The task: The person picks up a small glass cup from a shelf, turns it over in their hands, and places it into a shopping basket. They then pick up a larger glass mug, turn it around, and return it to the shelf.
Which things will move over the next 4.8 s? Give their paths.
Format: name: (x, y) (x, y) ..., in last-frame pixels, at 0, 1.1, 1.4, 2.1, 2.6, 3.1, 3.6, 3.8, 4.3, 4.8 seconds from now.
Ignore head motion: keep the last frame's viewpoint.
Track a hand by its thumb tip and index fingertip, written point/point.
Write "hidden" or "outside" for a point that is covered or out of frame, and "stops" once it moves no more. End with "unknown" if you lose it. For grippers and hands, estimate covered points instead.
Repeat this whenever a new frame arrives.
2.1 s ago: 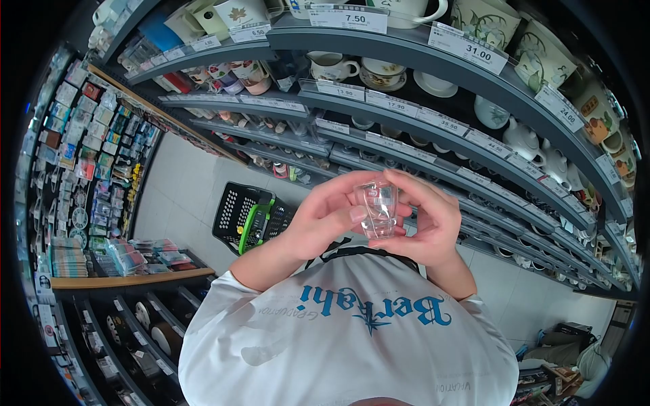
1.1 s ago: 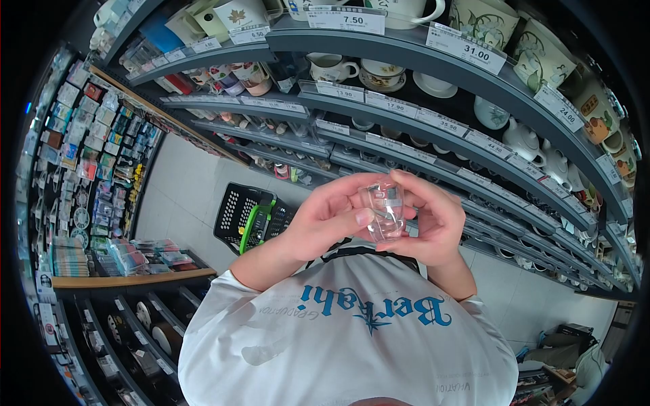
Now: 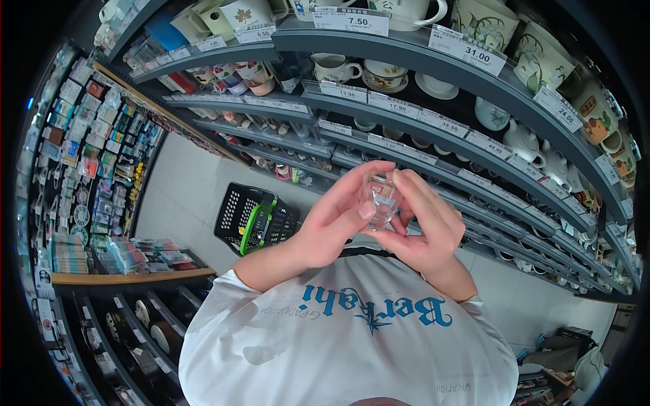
small clear glass cup: (380, 202) (375, 209) (377, 214) (376, 215) (376, 213) (375, 216) (377, 216) stops
left hand: (374, 207)/(391, 167) (370, 218)/(389, 175) (372, 222)/(387, 176) (371, 224)/(390, 179) (371, 225)/(387, 177) (370, 229)/(388, 175) (373, 230)/(390, 179) (373, 229)/(390, 179) stops
right hand: (369, 224)/(399, 175) (364, 233)/(395, 184) (364, 237)/(395, 187) (361, 235)/(395, 189) (363, 232)/(396, 187) (363, 237)/(395, 192) (362, 236)/(396, 193) (364, 235)/(398, 192) (364, 234)/(399, 187) (363, 233)/(396, 186)

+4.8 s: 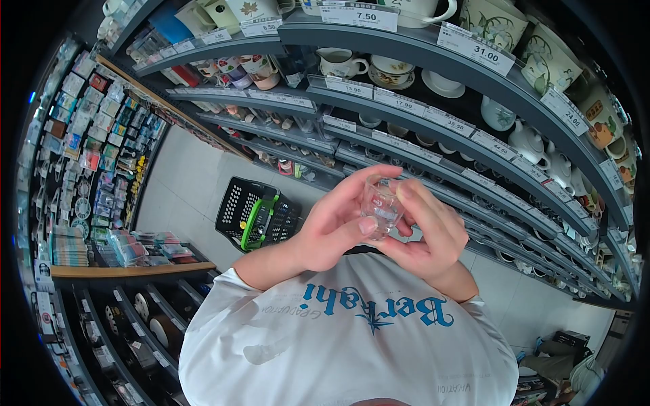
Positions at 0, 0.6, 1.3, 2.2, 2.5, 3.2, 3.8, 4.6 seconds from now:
small clear glass cup: (382, 208) (381, 211) (371, 209) (240, 215) (210, 215) (181, 214) (190, 210) (330, 231)
left hand: (379, 223)/(396, 167) (379, 227)/(396, 171) (369, 226)/(383, 172) (218, 222)/(250, 179) (197, 222)/(217, 183) (170, 223)/(182, 186) (187, 217)/(192, 188) (324, 246)/(342, 219)
right hand: (367, 230)/(402, 184) (369, 233)/(401, 191) (362, 234)/(385, 191) (248, 235)/(241, 194) (219, 231)/(205, 195) (195, 230)/(179, 198) (202, 225)/(183, 204) (338, 249)/(336, 235)

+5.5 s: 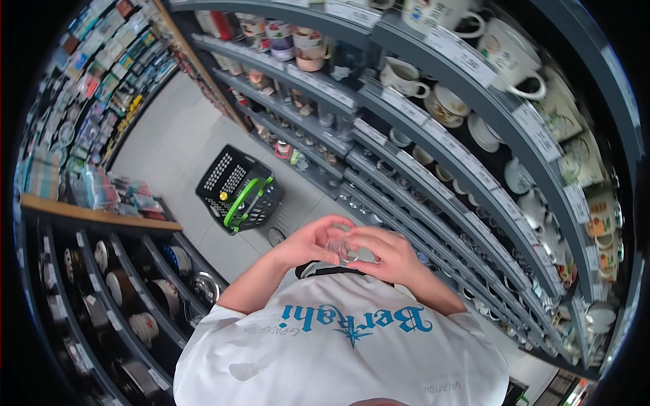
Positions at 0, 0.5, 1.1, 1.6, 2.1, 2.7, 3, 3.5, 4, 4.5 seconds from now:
small clear glass cup: (342, 247) (260, 227) (191, 226) (191, 223) (209, 185) (244, 187) (257, 196) hidden hidden hidden
left hand: (338, 261)/(353, 224) (262, 241)/(273, 204) (194, 235)/(197, 219) (197, 232)/(196, 219) (214, 215)/(217, 216) (221, 215)/(217, 219) stops
right hand: (353, 263)/(352, 240) (271, 245)/(260, 218) (196, 232)/(186, 216) (194, 225)/(184, 215) (213, 183)/(208, 177) (247, 188)/(243, 183) (259, 197)/(255, 192) (267, 202)/(265, 199) stops

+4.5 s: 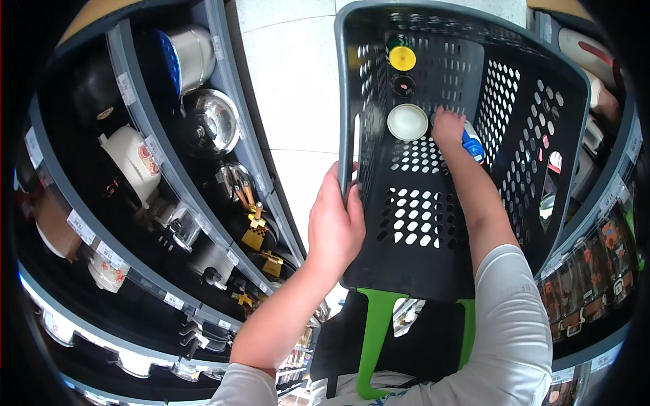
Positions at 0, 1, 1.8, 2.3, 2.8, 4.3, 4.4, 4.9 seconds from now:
left hand: (350, 189)/(345, 167) (392, 226)/(364, 187) (418, 370)/(418, 352) (413, 365)/(431, 371) (409, 377)/(426, 383) (395, 362)/(407, 360) stops
right hand: (439, 121)/(442, 115) (452, 327)/(460, 317) (416, 352)/(419, 340) (414, 336)/(411, 329) (403, 332)/(397, 328) (392, 334)/(389, 330) stops

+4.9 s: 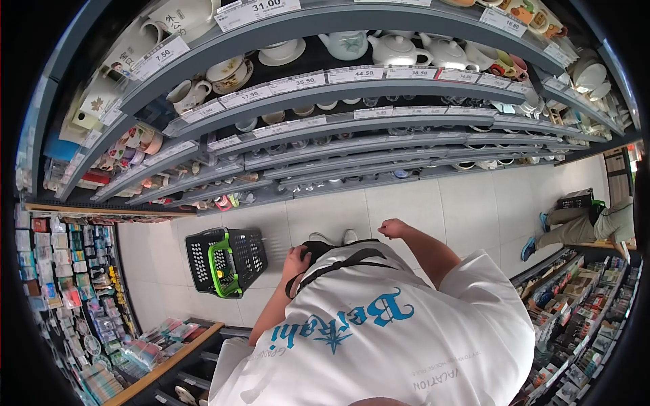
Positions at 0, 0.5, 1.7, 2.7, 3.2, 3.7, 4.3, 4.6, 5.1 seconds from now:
left hand: (309, 254)/(304, 247) (309, 260)/(305, 255) (303, 285)/(302, 279) (313, 312)/(310, 303) (312, 281)/(310, 276) (325, 255)/(324, 251) (319, 258)/(323, 256) (310, 259)/(318, 256) (315, 272)/(318, 267)
right hand: (377, 231)/(384, 234) (382, 230)/(390, 236) (365, 248)/(373, 249) (379, 240)/(385, 230) (360, 178)/(365, 154) (361, 170)/(365, 152) (363, 168)/(366, 155) (365, 166)/(368, 155) (363, 165)/(368, 160)

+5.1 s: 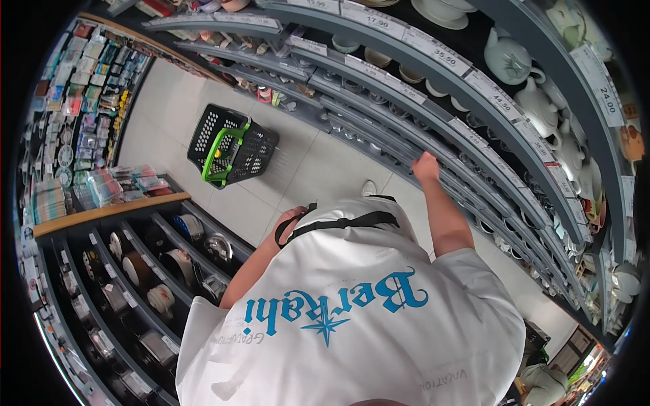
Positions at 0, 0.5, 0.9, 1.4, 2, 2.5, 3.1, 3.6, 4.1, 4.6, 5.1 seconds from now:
left hand: (304, 220)/(309, 216) (290, 242)/(290, 234) (293, 271)/(293, 264) (311, 276)/(311, 272) (321, 277)/(321, 273) (327, 277)/(326, 275) (327, 276)/(327, 275) (325, 267)/(326, 266) (318, 272)/(319, 270) (312, 275)/(311, 271) (311, 274)/(311, 270)
right hand: (415, 160)/(422, 159) (418, 161)/(430, 156) (432, 152)/(438, 155) (446, 147)/(449, 148) (447, 142)/(447, 151) (435, 166)/(449, 158) (381, 131)/(394, 120) (370, 178)/(373, 172) (430, 174)/(438, 172) (445, 164)/(449, 167) (438, 161)/(437, 162)

